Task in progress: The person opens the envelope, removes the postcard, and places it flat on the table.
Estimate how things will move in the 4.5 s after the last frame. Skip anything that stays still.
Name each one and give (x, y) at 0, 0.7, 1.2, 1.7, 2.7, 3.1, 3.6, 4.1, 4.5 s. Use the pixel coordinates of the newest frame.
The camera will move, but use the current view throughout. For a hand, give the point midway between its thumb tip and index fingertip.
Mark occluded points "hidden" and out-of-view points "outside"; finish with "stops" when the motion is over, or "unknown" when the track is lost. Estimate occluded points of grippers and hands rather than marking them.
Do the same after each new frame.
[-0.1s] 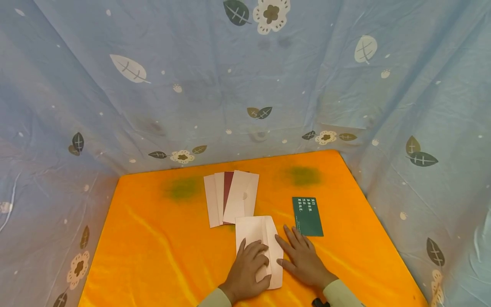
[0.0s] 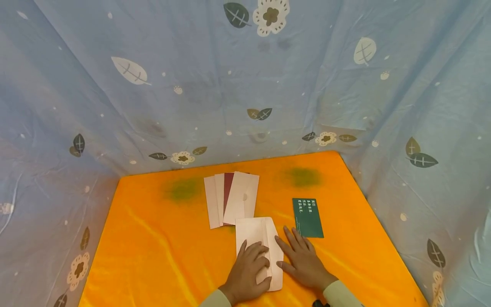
left hand: (270, 276) (258, 246) (234, 214) (225, 203) (213, 193) (207, 187) (211, 183) (217, 183) (223, 183)

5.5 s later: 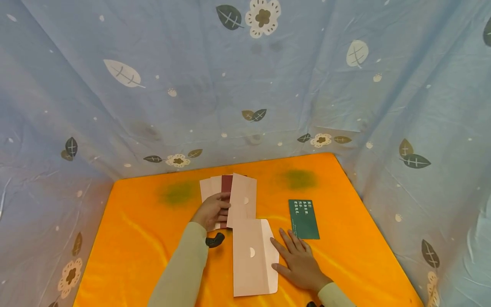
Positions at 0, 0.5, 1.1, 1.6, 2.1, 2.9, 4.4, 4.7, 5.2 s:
pale pink envelope: (242, 200) (235, 196) (230, 189) (239, 202) (247, 220) (252, 244) (253, 249) stops
left hand: (232, 199) (224, 196) (216, 191) (226, 204) (233, 221) (238, 244) (239, 245) (249, 255) (253, 272)

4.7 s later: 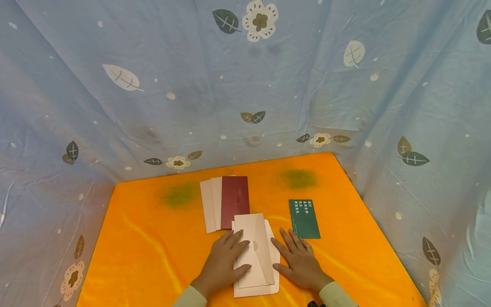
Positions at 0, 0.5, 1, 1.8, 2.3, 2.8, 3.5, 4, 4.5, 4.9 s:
left hand: (250, 256) (254, 272) stops
right hand: (275, 253) (276, 253) (275, 253) (275, 253) (274, 253) (273, 251) (261, 257) stops

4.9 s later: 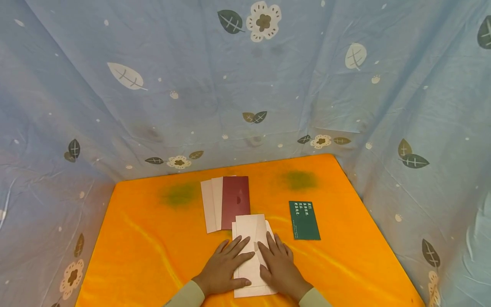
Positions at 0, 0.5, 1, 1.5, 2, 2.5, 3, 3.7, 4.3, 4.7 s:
left hand: (253, 269) (253, 269) (253, 269) (253, 270) (253, 270) (253, 269) (253, 269) (253, 269) (254, 265) (257, 255)
right hand: (261, 256) (261, 256) (261, 256) (264, 254) (266, 255) (270, 253) (276, 251) stops

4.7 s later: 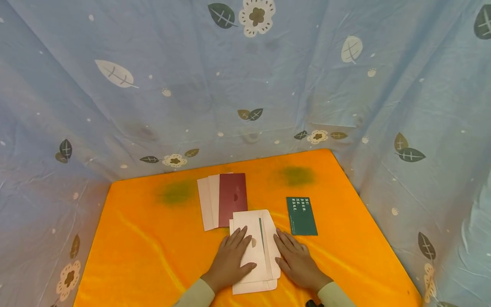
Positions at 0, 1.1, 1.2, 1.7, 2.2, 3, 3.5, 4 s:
left hand: (254, 252) (263, 250) (263, 250) (263, 249) (263, 250) (268, 258) stops

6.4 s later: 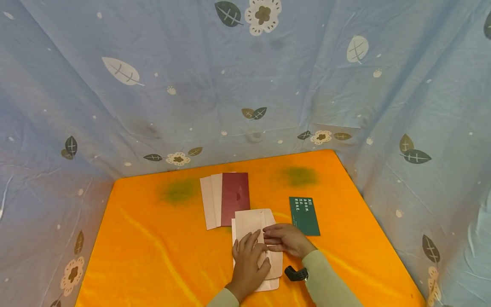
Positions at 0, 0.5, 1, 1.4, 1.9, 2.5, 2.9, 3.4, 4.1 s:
green postcard with white text: hidden hidden (264, 235) (266, 234) (266, 235) (269, 234) (272, 232) (277, 229) (287, 224)
right hand: (266, 233) (263, 233) (266, 232) (269, 230) (270, 229) (276, 228) (283, 226) (290, 222) (301, 217)

